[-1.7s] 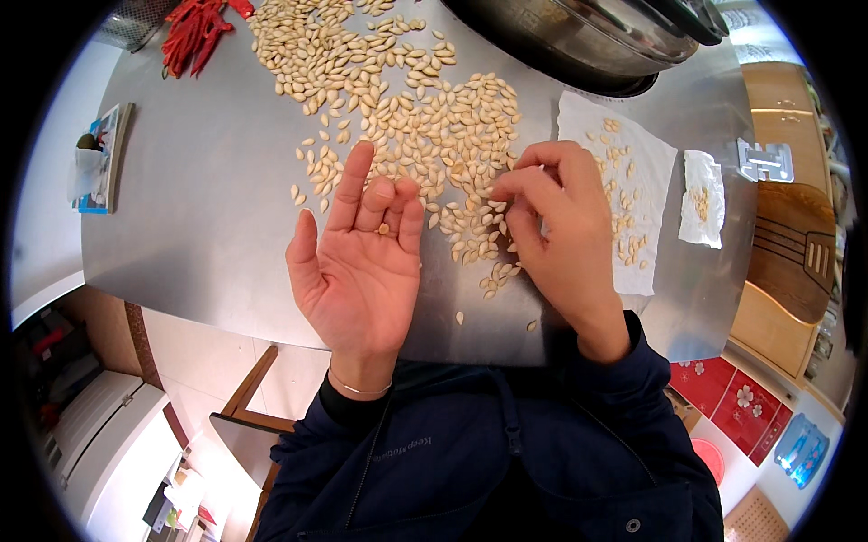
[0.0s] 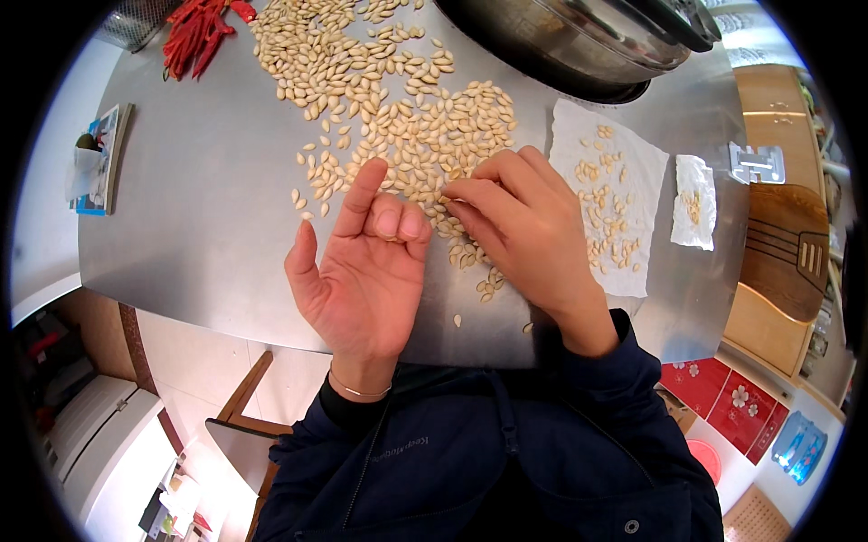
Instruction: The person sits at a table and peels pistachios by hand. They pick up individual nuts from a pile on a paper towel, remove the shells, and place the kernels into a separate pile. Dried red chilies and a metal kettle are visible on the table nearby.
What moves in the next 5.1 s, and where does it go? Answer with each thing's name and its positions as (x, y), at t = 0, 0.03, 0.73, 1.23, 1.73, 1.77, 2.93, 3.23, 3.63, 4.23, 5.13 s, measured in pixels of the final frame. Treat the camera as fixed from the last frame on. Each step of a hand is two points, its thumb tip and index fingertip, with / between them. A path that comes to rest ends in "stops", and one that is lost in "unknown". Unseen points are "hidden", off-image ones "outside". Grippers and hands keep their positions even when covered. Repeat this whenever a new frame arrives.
small handful of pumpkin seeds: hidden hidden hidden (398, 237) (424, 243) (422, 243) (406, 234) (402, 232) (386, 232) (381, 233) (357, 233)
right hand: (463, 207)/(466, 196) (461, 207)/(464, 195) (456, 204)/(468, 199) (464, 204)/(468, 181) (462, 217)/(454, 197) (461, 217)/(453, 197) (479, 186)/(483, 177) (462, 208)/(467, 190) (481, 202)/(481, 191) (477, 202)/(479, 191) (442, 213)/(445, 198)

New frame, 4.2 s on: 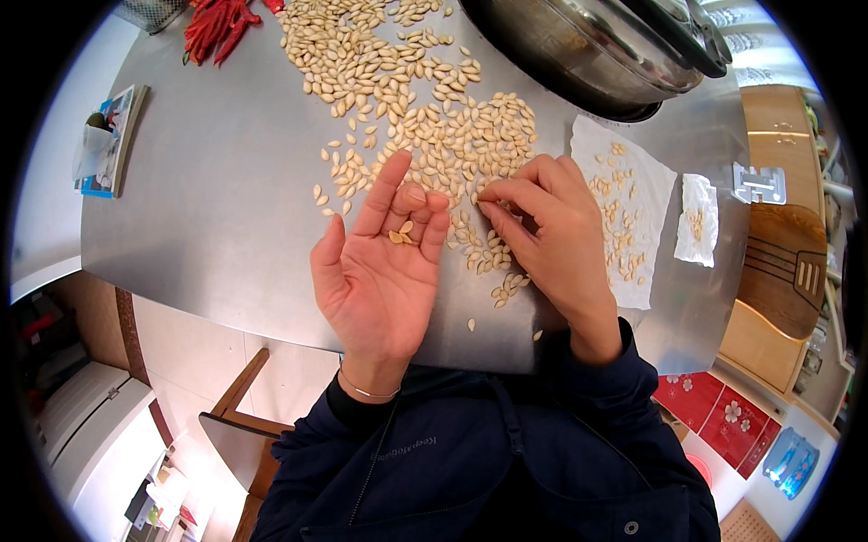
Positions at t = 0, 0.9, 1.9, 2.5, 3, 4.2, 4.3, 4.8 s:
small handful of pumpkin seeds: (401, 234) (378, 233) (394, 234) (388, 236) (378, 234) (332, 230) (319, 229) (429, 264)
left hand: (318, 222)/(398, 153) (293, 227)/(363, 148) (313, 210)/(386, 146) (305, 218)/(377, 145) (285, 218)/(363, 144) (239, 227)/(303, 141) (233, 231)/(289, 142) (353, 226)/(432, 167)
right hand: (493, 210)/(497, 199) (460, 218)/(465, 204) (493, 214)/(498, 201) (495, 230)/(499, 217) (455, 248)/(463, 239) (439, 285)/(440, 271) (439, 281)/(440, 271) (457, 271)/(451, 254)

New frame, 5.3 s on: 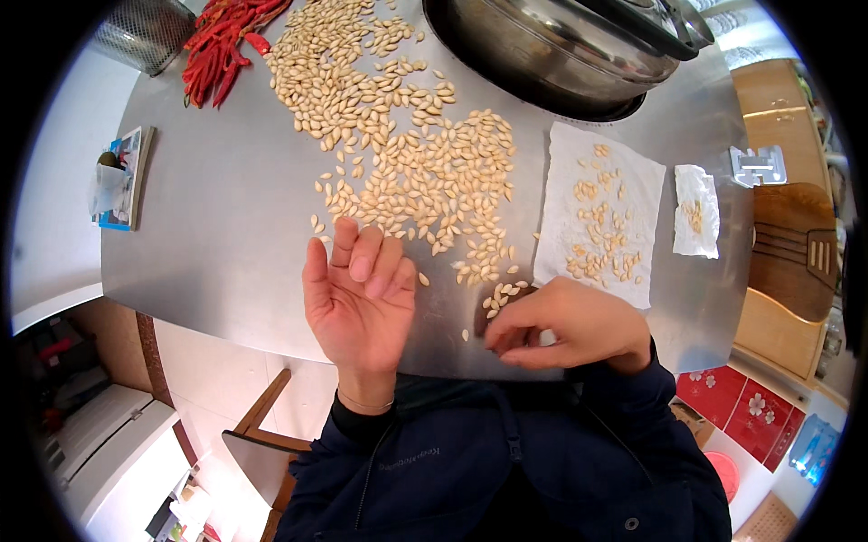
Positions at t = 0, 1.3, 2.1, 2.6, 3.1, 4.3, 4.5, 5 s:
left hand: (310, 244)/(343, 210) (283, 250)/(305, 217) (290, 251)/(315, 213) (284, 248)/(312, 212) (282, 250)/(316, 213) (294, 251)/(330, 213) (300, 248)/(351, 217) (456, 300)/(448, 269)
right hand: (509, 361)/(492, 345) (524, 261)/(509, 238) (502, 220)/(489, 190) (516, 219)/(496, 199) (489, 253)/(486, 238) (457, 258)/(458, 243) (459, 261)/(465, 245) (468, 291)/(474, 278)

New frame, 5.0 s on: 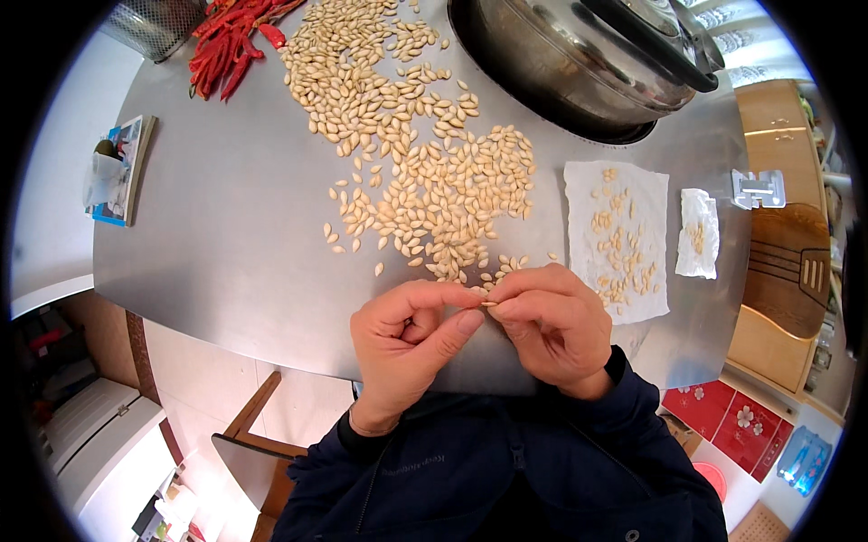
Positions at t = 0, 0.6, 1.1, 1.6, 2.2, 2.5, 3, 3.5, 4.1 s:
pile of pumpkin seeds: (437, 187) (437, 187) (438, 184) (431, 184) (427, 177) (437, 97) stops
left hand: (474, 319)/(468, 288) (459, 306)/(447, 293) (428, 278)/(422, 267) (403, 273)/(397, 267) (400, 264)/(397, 258) (397, 248)/(400, 244) (553, 170)/(578, 205) (693, 158)/(688, 181) (737, 182)/(705, 180)
right hand: (487, 310)/(498, 299) (558, 247)/(562, 219) (488, 251)/(500, 187) (464, 257)/(467, 237) (411, 303)/(441, 205) (532, 242)/(541, 212) (738, 233)/(723, 223) (733, 232)/(717, 222) (683, 220)/(687, 222)

